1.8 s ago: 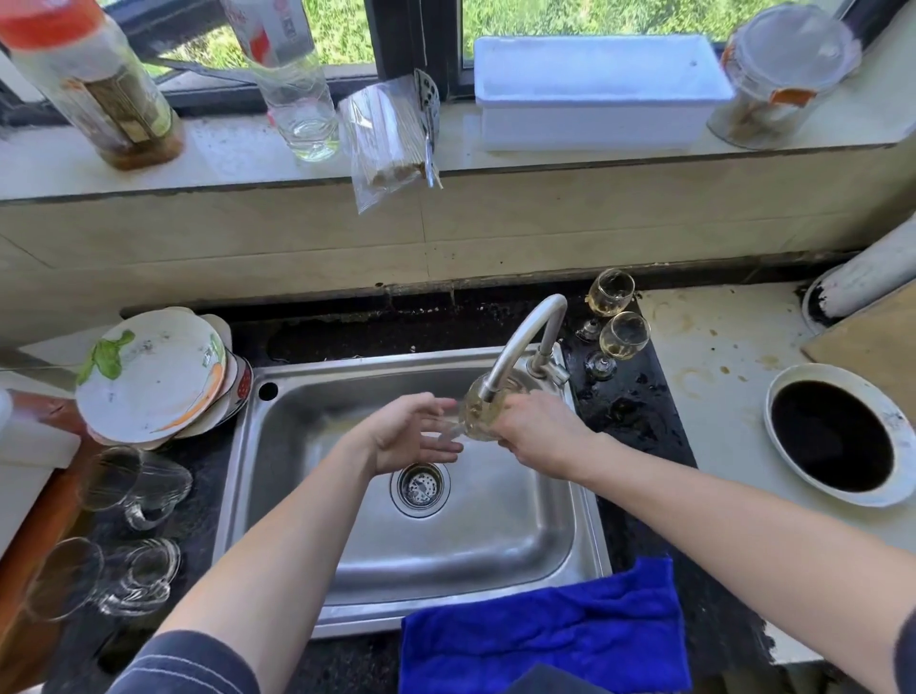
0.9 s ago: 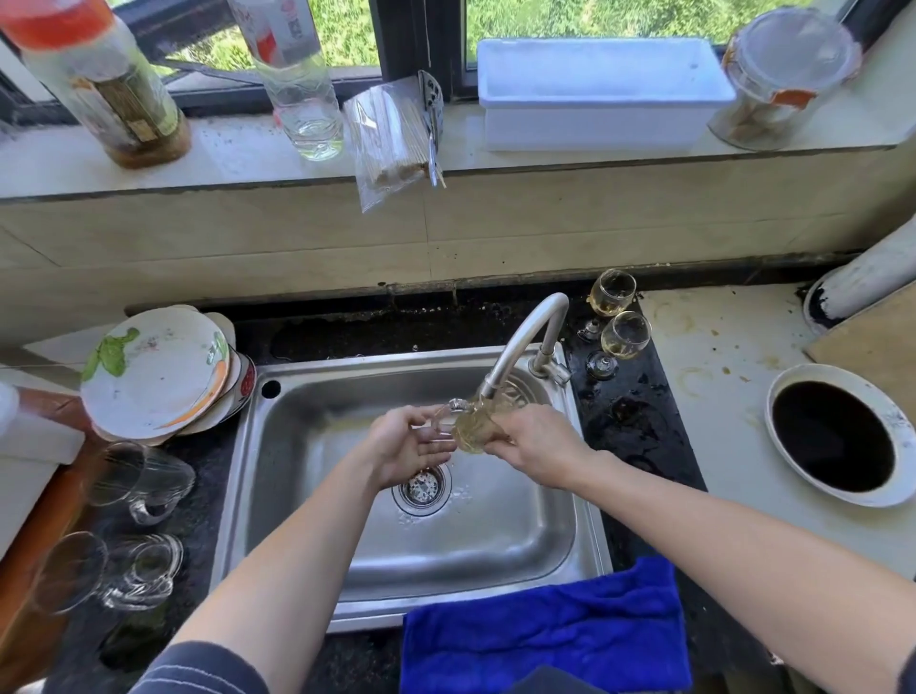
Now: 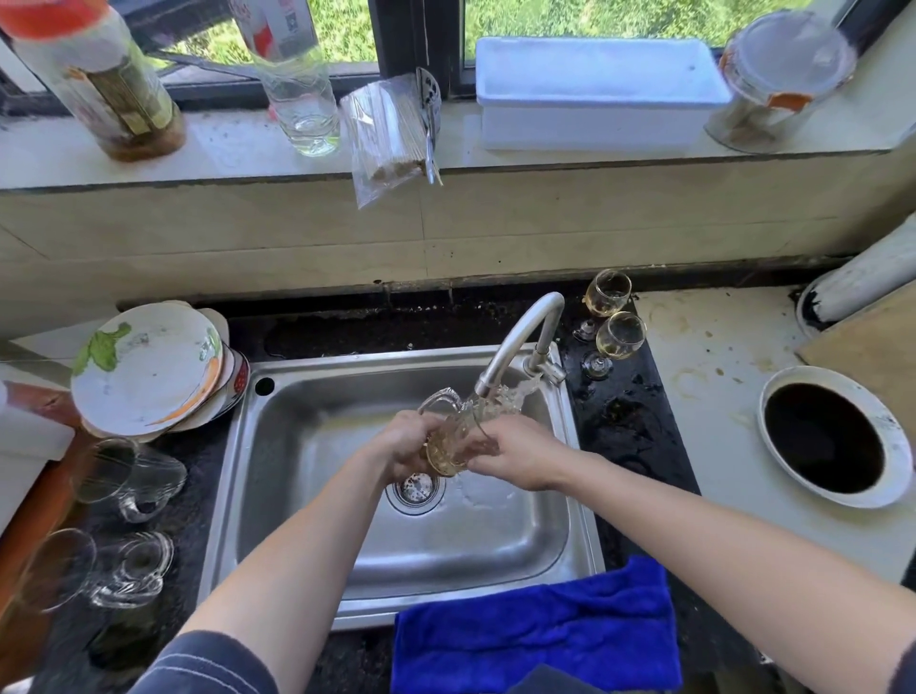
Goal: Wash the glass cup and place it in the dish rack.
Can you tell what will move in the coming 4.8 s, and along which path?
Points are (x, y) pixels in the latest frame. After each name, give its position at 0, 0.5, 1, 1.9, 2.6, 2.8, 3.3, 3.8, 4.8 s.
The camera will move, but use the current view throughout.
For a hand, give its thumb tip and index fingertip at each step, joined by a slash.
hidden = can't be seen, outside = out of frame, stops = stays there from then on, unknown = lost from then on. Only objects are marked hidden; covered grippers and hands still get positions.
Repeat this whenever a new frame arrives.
clear glass mug with handle: (461, 438) (490, 412) (489, 416) (473, 421) (462, 422) (465, 421) (480, 433) (484, 432) (466, 431)
left hand: (449, 429)/(462, 434) (443, 436)/(462, 425) (452, 411)/(470, 418) (456, 409)/(465, 412) (446, 406)/(450, 410) (445, 416)/(462, 410) (450, 416)/(453, 408) (461, 435)/(459, 431) (456, 396)/(462, 431)
right hand: (469, 464)/(459, 456) (509, 430)/(500, 434) (530, 433)/(499, 439) (485, 452)/(482, 441) (491, 444)/(487, 445) (470, 454)/(463, 447) (494, 470)/(483, 461) (502, 454)/(495, 456) (465, 461)/(463, 448)

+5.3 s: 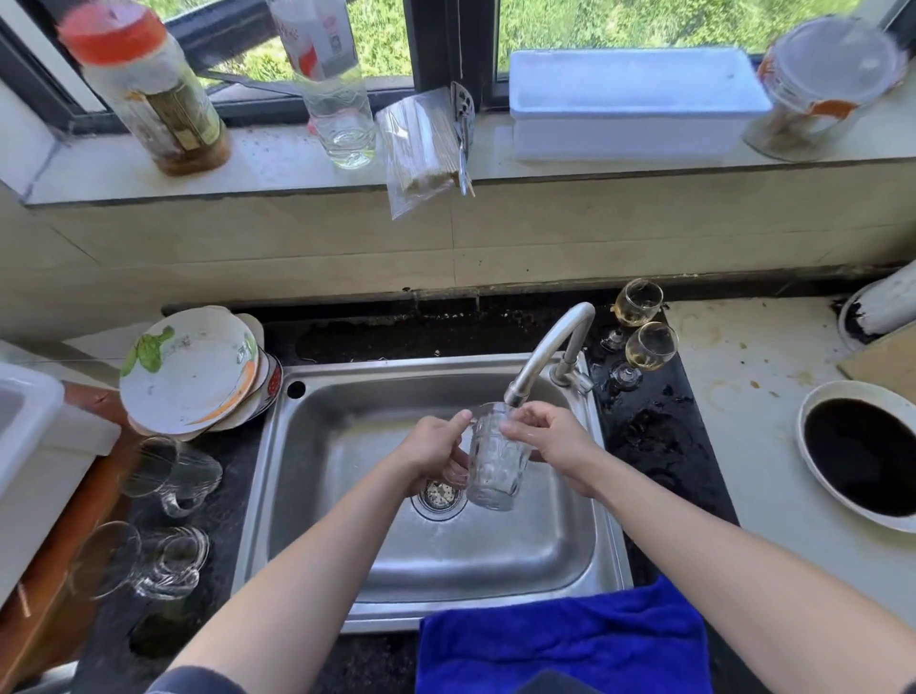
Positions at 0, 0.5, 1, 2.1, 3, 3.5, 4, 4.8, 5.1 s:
clear glass mug with handle: (497, 456) (520, 445) (511, 427) (536, 425) (537, 420) (527, 409) (531, 431) (523, 420) (518, 426)
left hand: (469, 410)/(461, 445) (480, 432)/(491, 418) (476, 403)/(484, 415) (528, 406)/(516, 414) (526, 393)/(527, 402) (479, 394)/(488, 410) (490, 409)/(502, 417) (493, 414)/(498, 417) (504, 401)/(487, 418)
right hand: (497, 427)/(504, 426) (493, 426)/(510, 388) (506, 448)/(511, 402) (567, 397)/(568, 426) (584, 391)/(564, 410) (553, 413)/(541, 416) (531, 454)/(538, 411) (548, 382)/(539, 403) (543, 393)/(545, 417)

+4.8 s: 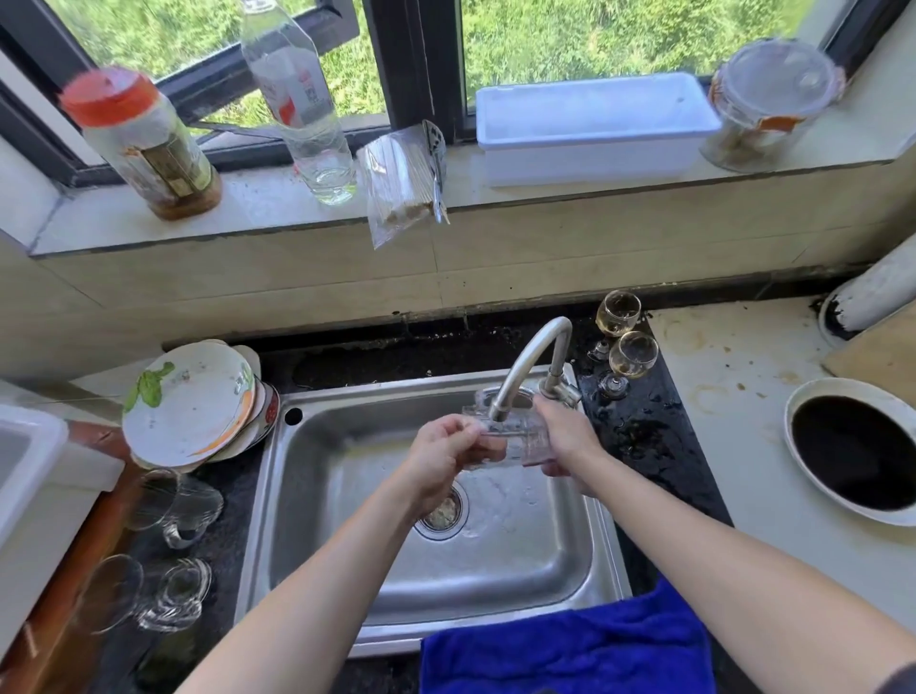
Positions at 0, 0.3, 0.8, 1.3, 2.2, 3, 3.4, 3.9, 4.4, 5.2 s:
clear glass mug with handle: (511, 434) (505, 439) (499, 437) (496, 443) (519, 443) (494, 455) (489, 444) (459, 465) (466, 503) outside
left hand: (480, 429)/(485, 432) (491, 416)/(476, 434) (474, 411)/(480, 435) (456, 425)/(469, 449) (475, 435)/(475, 437) (456, 442)/(457, 447) (456, 438)/(464, 450) (423, 432)/(425, 444) (458, 456)/(459, 461) outside
right hand: (533, 396)/(527, 416) (527, 406)/(530, 430) (502, 416)/(501, 393) (513, 407)/(491, 421) (511, 415)/(523, 396) (486, 438)/(484, 407) (487, 425)/(491, 421) (504, 449)/(472, 439) (502, 510)/(519, 529) outside

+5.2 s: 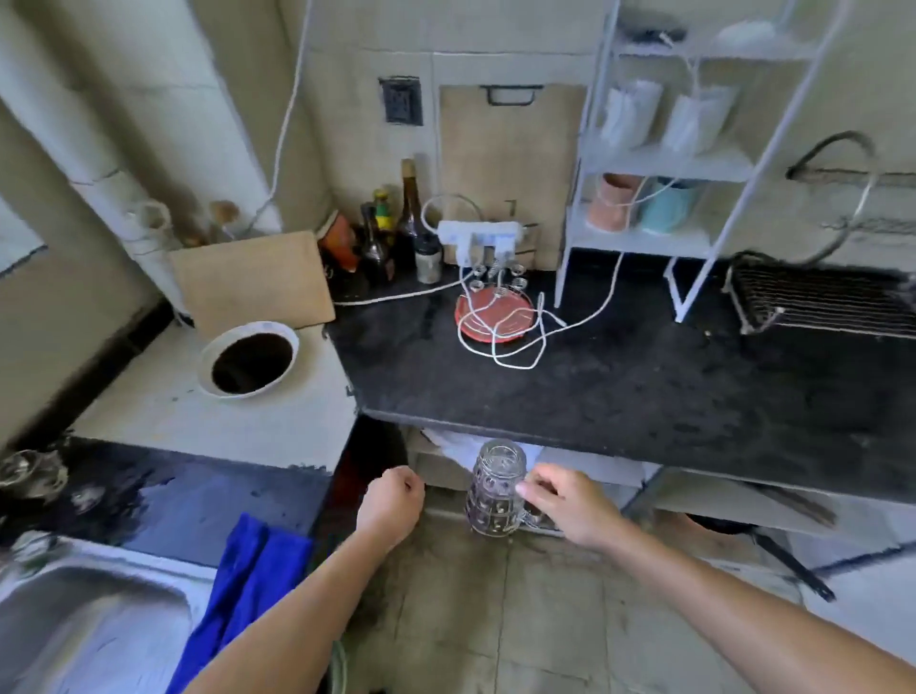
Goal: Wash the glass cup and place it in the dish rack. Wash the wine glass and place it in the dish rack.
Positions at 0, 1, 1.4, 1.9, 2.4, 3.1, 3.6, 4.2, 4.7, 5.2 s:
clear glass mug with handle: (497, 489) outside outside outside outside hidden hidden hidden hidden hidden
small stemmed wine glass: (43, 481) (43, 481) (43, 481) (43, 481) (43, 481) (43, 481) (43, 481) (43, 481) (10, 479) outside
left hand: (416, 484)/(425, 496) (843, 243)/(820, 249) (840, 228)/(833, 243) (844, 229)/(840, 243) (763, 291)/(751, 300) (412, 443)/(411, 452) (169, 579)/(173, 585) outside/(15, 662) (1, 689)/(11, 689) outside
right hand: (517, 485)/(531, 504) outside outside outside (841, 319)/(832, 324) (491, 380)/(486, 383) (250, 462)/(259, 462) (51, 493)/(51, 466) outside outside

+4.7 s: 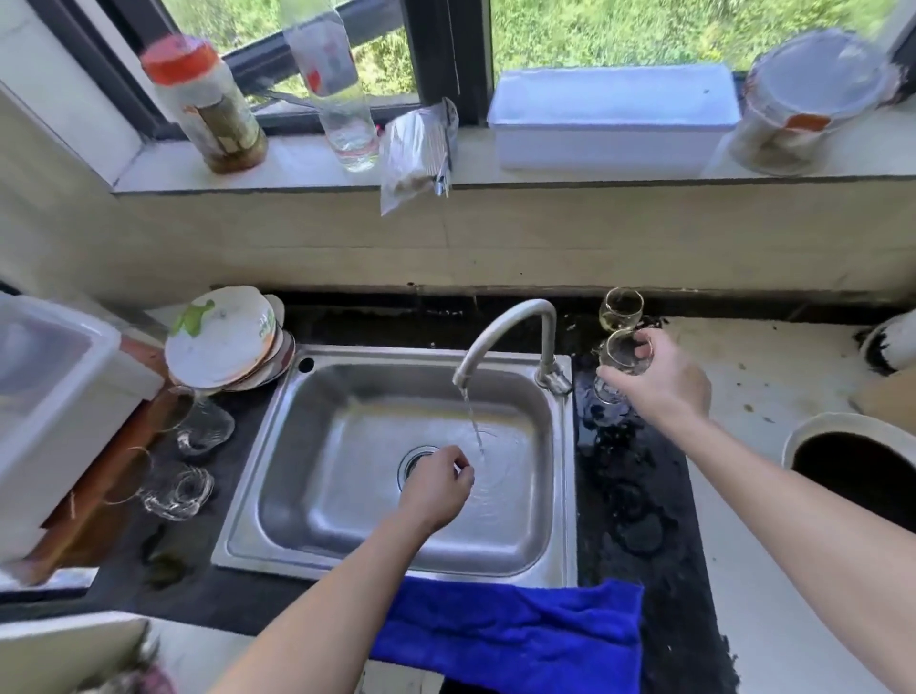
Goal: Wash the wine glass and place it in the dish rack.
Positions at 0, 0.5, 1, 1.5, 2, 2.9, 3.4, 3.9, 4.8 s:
small stemmed wine glass: (621, 358) (462, 433) (461, 426) (453, 424) (454, 421) (455, 410) (472, 416) (464, 404) (463, 412)
left hand: (466, 468)/(467, 477) (432, 458)/(438, 463) (429, 447)/(433, 453) (420, 434)/(425, 439) (418, 427)/(416, 434) (410, 398)/(407, 407) (437, 399)/(446, 412) (437, 389)/(447, 400) (424, 392)/(431, 395)
right hand: (599, 367)/(633, 337) (442, 427)/(476, 416) (435, 424)/(455, 393) (426, 418)/(449, 403) (432, 404)/(467, 404) (463, 400)/(465, 412) (455, 439)/(449, 431) (455, 429)/(436, 411) (466, 427)/(444, 407)

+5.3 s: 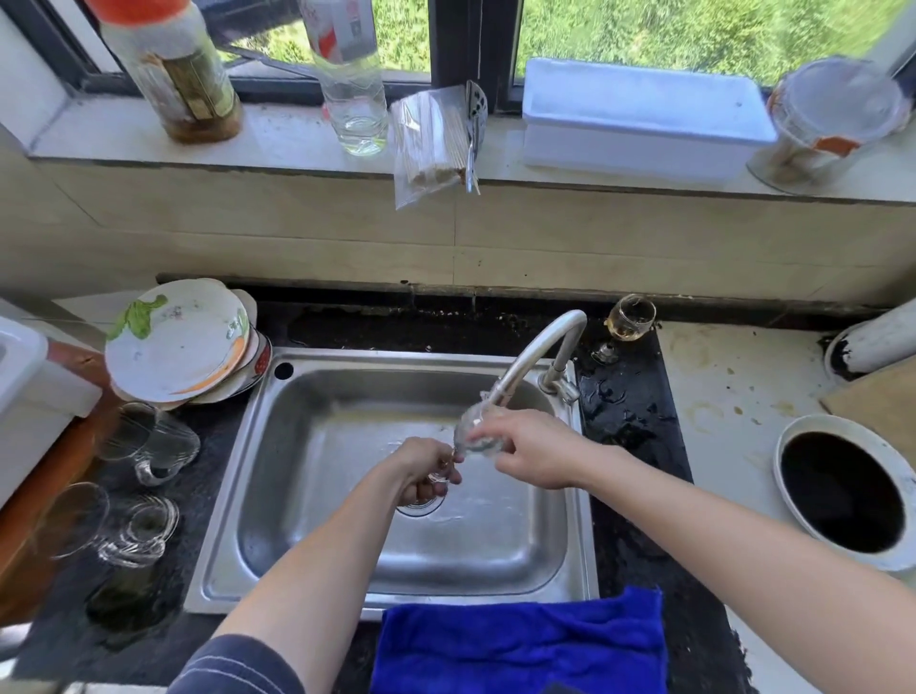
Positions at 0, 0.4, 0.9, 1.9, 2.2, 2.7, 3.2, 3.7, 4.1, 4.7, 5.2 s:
small stemmed wine glass: (479, 431) (475, 423) (485, 429) (485, 425) (485, 430) (485, 419) (490, 417) (502, 412) (503, 429) (480, 420) (497, 435)
left hand: (451, 459)/(458, 464) (443, 452)/(451, 458) (444, 449)/(453, 457) (435, 431)/(431, 439) (436, 417)/(435, 432) (423, 408)/(423, 421) (439, 415)/(432, 422) (456, 431)/(449, 433) (443, 429)/(444, 433) (418, 427)/(421, 429) (434, 423)/(436, 427)
right hand: (500, 452)/(461, 430) (496, 465)/(471, 414) (506, 461)/(479, 427) (507, 397)/(511, 403) (487, 395)/(494, 425) (492, 386)/(479, 404) (494, 386)/(485, 409) (473, 405)/(492, 388) (506, 403)/(505, 417) (471, 392)/(466, 399) (473, 415)/(487, 433)

